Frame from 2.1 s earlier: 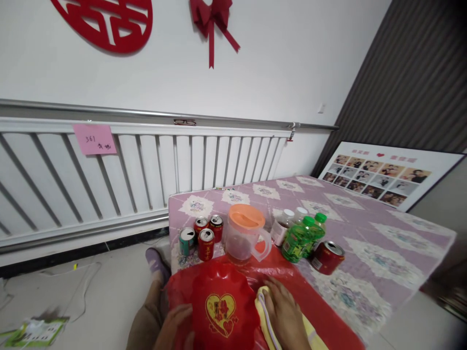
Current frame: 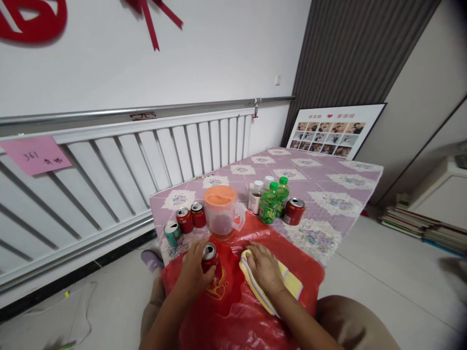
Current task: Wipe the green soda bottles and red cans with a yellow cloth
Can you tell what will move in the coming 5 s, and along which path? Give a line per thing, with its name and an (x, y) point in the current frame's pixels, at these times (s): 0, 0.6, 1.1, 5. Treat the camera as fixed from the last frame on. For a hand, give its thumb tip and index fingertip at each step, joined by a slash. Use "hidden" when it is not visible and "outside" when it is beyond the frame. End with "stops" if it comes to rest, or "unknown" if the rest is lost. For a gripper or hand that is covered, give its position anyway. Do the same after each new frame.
yellow cloth: (271, 282) (272, 282) (273, 279) (319, 262)
left hand: (208, 266)/(209, 239) (210, 273)/(206, 244) (247, 331)/(255, 310) unknown
right hand: (250, 254)/(246, 247) (250, 254)/(247, 247) (249, 253)/(246, 247) (325, 272)/(306, 257)

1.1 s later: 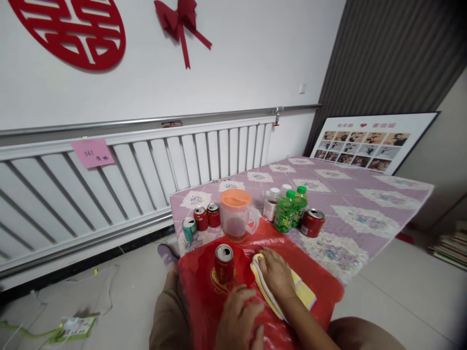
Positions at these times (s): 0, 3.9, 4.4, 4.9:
yellow cloth: (285, 287) (337, 279) (296, 263) (299, 272)
right hand: (262, 258)/(259, 252) (344, 290)/(323, 272) (299, 275)/(285, 256) (276, 261)/(277, 251)

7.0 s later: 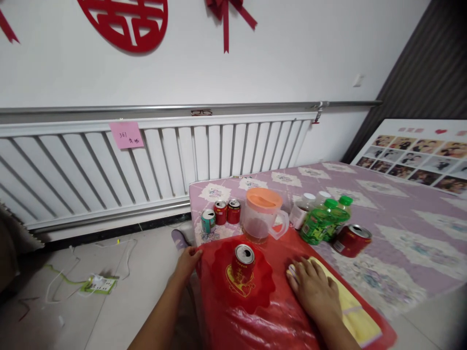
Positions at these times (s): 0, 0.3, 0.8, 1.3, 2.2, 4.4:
yellow cloth: (343, 306) (341, 305) (341, 304) (346, 306) (356, 312) (347, 301)

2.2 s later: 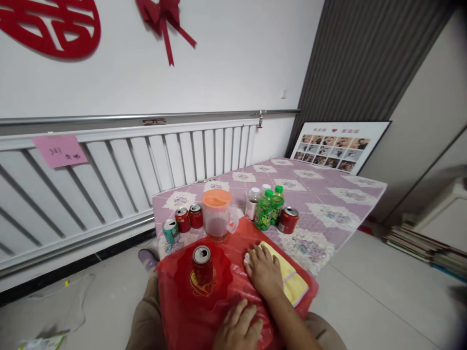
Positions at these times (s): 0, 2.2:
left hand: (255, 332)/(261, 319) (187, 279)/(189, 272)

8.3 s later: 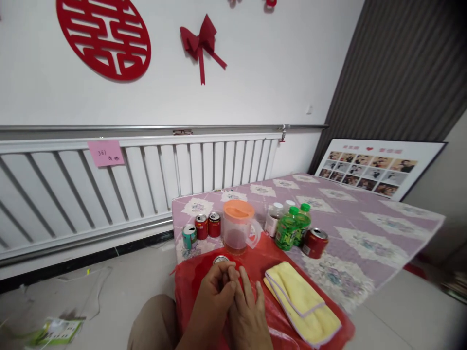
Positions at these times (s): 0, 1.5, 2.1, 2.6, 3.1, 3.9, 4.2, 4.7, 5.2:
red can with gold lettering: (220, 263) (220, 263) (220, 263) (222, 274) (219, 270) stops
clear pitcher with orange lid: (237, 226) (237, 226) (237, 226) (237, 226) (237, 226) (234, 223) (234, 218) (254, 223) (255, 248)
left hand: (237, 284)/(236, 269) (237, 285)/(241, 284) (201, 267)/(202, 263) (223, 287)/(214, 257) (219, 282)/(219, 255) (220, 285)/(216, 256) stops
right hand: (236, 302)/(219, 274) (230, 317)/(220, 294) (236, 325)/(225, 307) unknown

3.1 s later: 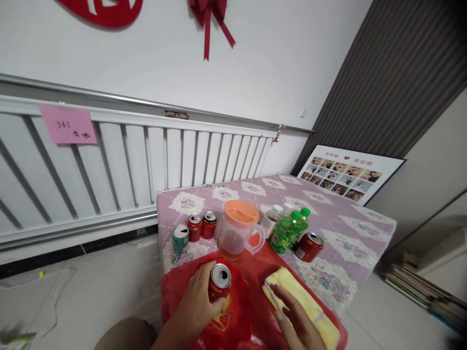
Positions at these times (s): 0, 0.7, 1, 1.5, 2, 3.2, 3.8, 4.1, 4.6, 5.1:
clear pitcher with orange lid: (238, 227) (235, 227) (237, 221) (265, 232) (271, 265) (263, 266) (261, 265) stops
right hand: (273, 310)/(270, 286) (254, 221)/(253, 231) (259, 206)/(260, 221) (292, 206)/(301, 226) (285, 228)/(302, 247) (261, 237)/(276, 248) (258, 239)/(272, 249) (255, 239)/(269, 248) stops

